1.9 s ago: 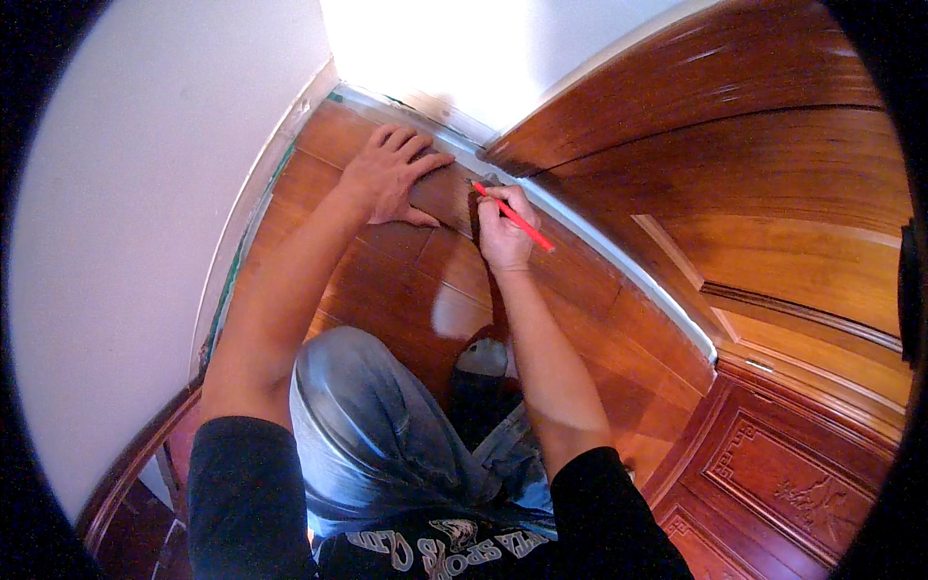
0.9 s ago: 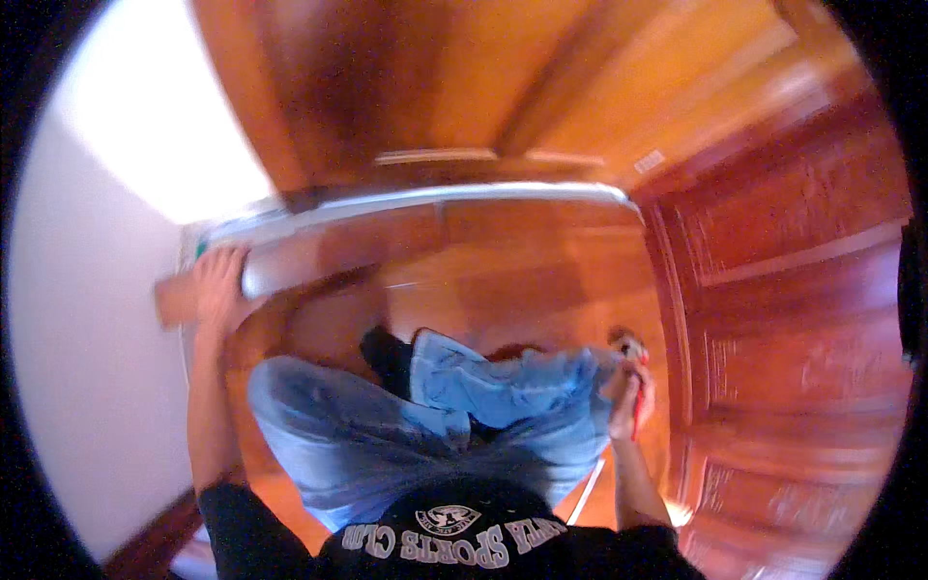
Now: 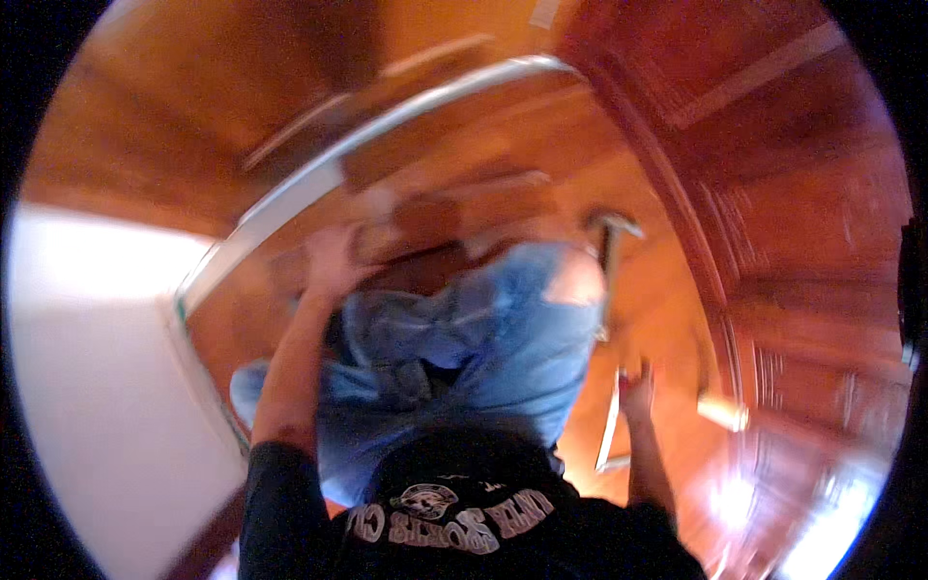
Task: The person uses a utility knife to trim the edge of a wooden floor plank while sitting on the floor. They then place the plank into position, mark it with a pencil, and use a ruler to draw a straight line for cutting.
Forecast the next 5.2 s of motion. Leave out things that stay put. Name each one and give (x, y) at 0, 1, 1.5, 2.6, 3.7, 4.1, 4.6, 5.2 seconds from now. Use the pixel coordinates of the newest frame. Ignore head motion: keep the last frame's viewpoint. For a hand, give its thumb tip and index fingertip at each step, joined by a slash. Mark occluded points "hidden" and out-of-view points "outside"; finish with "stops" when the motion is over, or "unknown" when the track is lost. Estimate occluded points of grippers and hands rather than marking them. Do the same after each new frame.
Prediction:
red pencil: hidden (680, 359) (567, 334) (643, 281) (690, 284) hidden hidden hidden
long wooden floor plank: (420, 222) (390, 241) stops
steel try square: (610, 423) (382, 555) (124, 360) (216, 294) (201, 283) stops
left hand: (372, 268)/(353, 225) (315, 419)/(276, 401) (144, 364)/(112, 368) (266, 294)/(253, 280) stops
right hand: (629, 362)/(641, 347) (652, 317)/(675, 307) (523, 314)/(552, 263) (623, 258)/(630, 243) (667, 263)/(681, 249) stops

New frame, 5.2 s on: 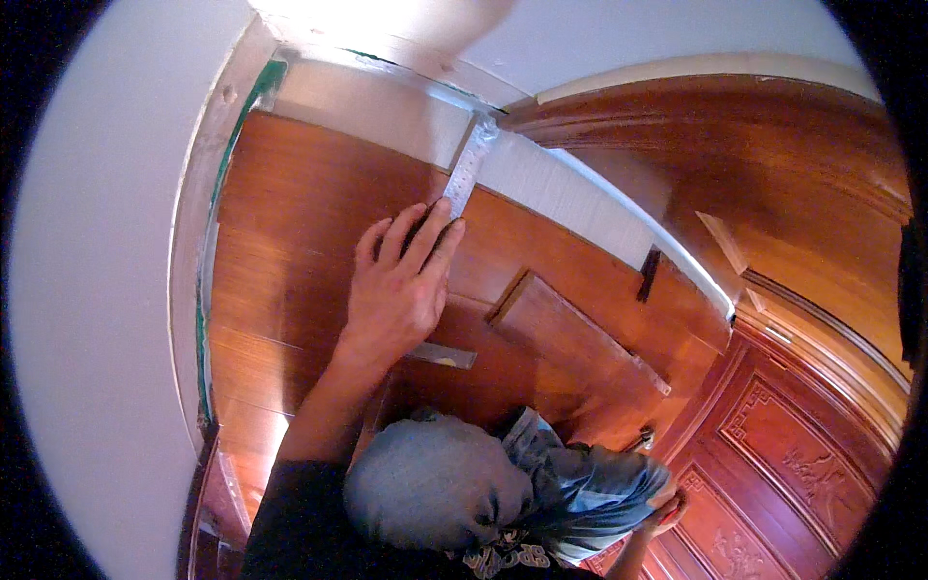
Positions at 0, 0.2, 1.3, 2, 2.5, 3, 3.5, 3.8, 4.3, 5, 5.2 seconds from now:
red pencil: hidden (667, 505) (552, 226) (552, 229) (552, 225) (551, 225) (640, 384) (620, 367) (576, 369) (505, 341) (507, 341)
long wooden floor plank: (584, 344) (584, 344) (584, 344) (584, 344) (584, 344) (584, 344) (584, 344) (565, 328) (536, 332) (467, 282) (469, 286)
steel try square: (452, 202) (453, 200) (451, 205) (451, 207) (453, 205) (451, 204) (444, 209) (410, 193) (246, 254) (411, 293) (416, 299)
left hand: (437, 270)/(453, 224) (438, 269)/(452, 224) (435, 274)/(453, 227) (435, 271)/(454, 226) (436, 272)/(453, 223) (439, 266)/(457, 225) (434, 257)/(439, 210) (397, 230)/(398, 186) (254, 297)/(229, 263) (395, 330)/(406, 293) (401, 330)/(415, 298)
right hand: (676, 498)/(681, 490) (680, 491)/(686, 478) (501, 201)/(509, 202) (506, 201)/(507, 203) (505, 200)/(505, 201) (505, 199)/(506, 199) (620, 378)/(652, 346) (599, 377)/(635, 335) (548, 380)/(594, 336) (470, 344)/(525, 297) (470, 344)/(523, 297)

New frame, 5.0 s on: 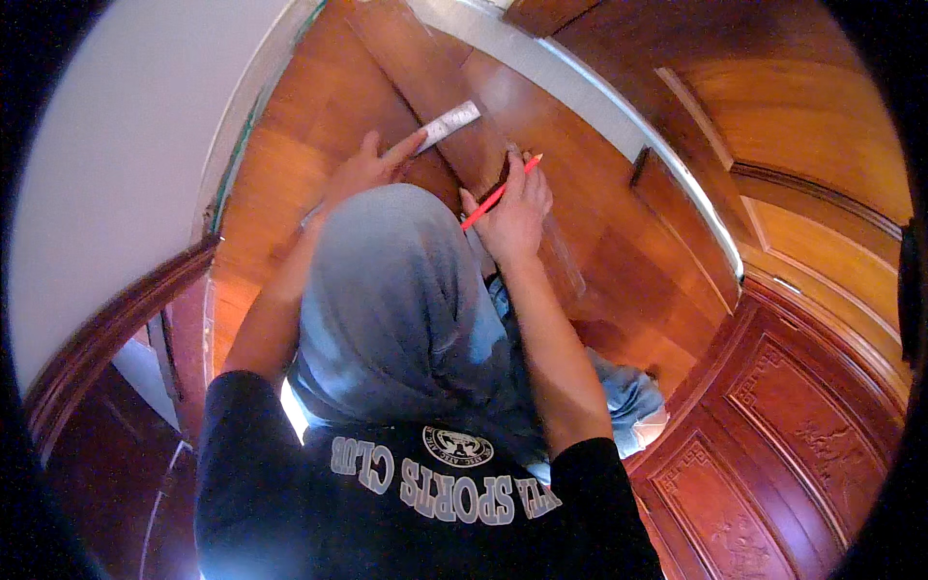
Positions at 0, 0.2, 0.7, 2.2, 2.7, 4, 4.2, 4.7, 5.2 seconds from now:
red pencil: (500, 193) (501, 192) (501, 194) (498, 197) (533, 177) (546, 146) (575, 197) (519, 187) (495, 177)
steel try square: (423, 138) (426, 138) (423, 141) (425, 140) (424, 139) (425, 139) (391, 111) (421, 92) (427, 74)
left hand: (404, 169)/(419, 137) (409, 167)/(425, 136) (413, 164)/(425, 134) (411, 160)/(424, 133) (407, 163)/(423, 135) (408, 167)/(424, 138) (390, 121)/(389, 88) (404, 53)/(415, 60) (434, 74)/(396, 28)
right hand: (468, 196)/(518, 150) (468, 196)/(517, 149) (464, 196)/(511, 151) (466, 196)/(511, 153) (507, 150)/(520, 125) (526, 128)/(529, 124) (551, 176)/(555, 159) (476, 190)/(499, 152) (461, 173)/(497, 146)

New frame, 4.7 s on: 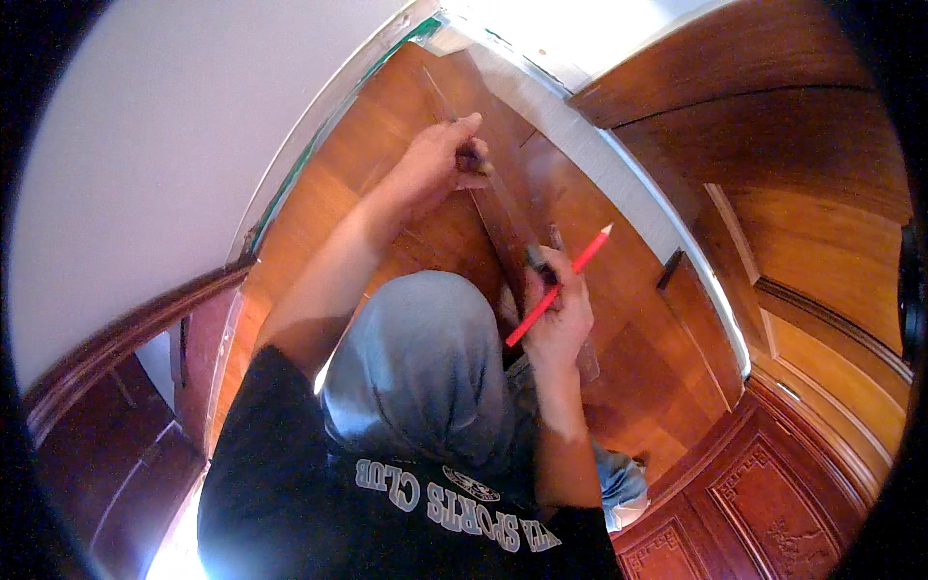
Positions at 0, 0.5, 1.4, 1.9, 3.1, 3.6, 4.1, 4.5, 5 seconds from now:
red pencil: (560, 286) (536, 262) (530, 260) (526, 258) (531, 259) (529, 259) (572, 213) (498, 72) (519, 96)
steel try square: (486, 171) (492, 147) (492, 142) (493, 148) (491, 143) (490, 146) (491, 141) (492, 144) (500, 145)
left hand: (476, 125)/(484, 132) (499, 148)/(471, 91) (502, 152)/(469, 95) (500, 159)/(465, 90) (504, 163)/(466, 95) unknown
right hand: (518, 279)/(548, 248) (506, 252)/(545, 231) (500, 248)/(524, 231) (501, 247)/(524, 229) (503, 248)/(526, 229) (499, 248)/(525, 228) (548, 198)/(562, 178) (485, 63)/(489, 60) (505, 86)/(504, 85)

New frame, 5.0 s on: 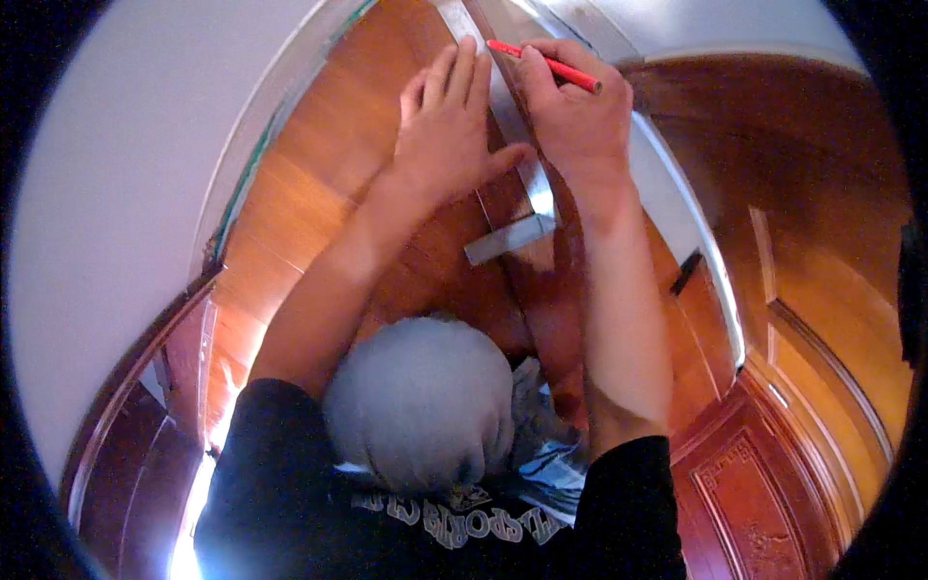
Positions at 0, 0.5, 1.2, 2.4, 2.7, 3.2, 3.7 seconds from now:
red pencil: (545, 65) (600, 214) (603, 244) (641, 326) (665, 337) (674, 335) (561, 319)
long wooden floor plank: (522, 203) (522, 203) (522, 203) (557, 243) (575, 240) (590, 264) (582, 259)
steel try square: (509, 119) (511, 127) (508, 126) (500, 156) (496, 152) stops
left hand: (522, 145)/(478, 55) (519, 141)/(472, 50) (514, 142)/(464, 48) (509, 190)/(453, 103) (493, 161)/(468, 94) (485, 157)/(508, 130) (493, 161)/(519, 99)
right hand: (528, 51)/(525, 47) (589, 205)/(588, 198) (589, 231)/(586, 221) (556, 346)/(623, 326) (585, 360)/(648, 333) (614, 365)/(664, 336) (537, 358)/(556, 330)

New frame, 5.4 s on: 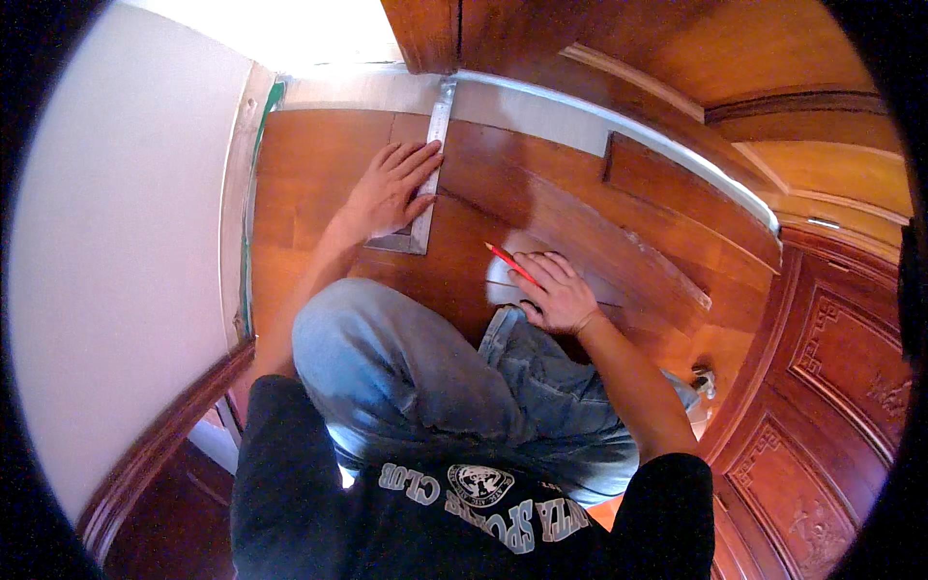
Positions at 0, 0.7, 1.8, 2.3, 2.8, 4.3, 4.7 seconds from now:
left hand: (429, 196)/(440, 157) (434, 191)/(443, 149) (435, 183)/(441, 135) (430, 156)/(444, 122) (430, 156)/(444, 119) (441, 153)/(443, 112) (442, 152)/(440, 114)

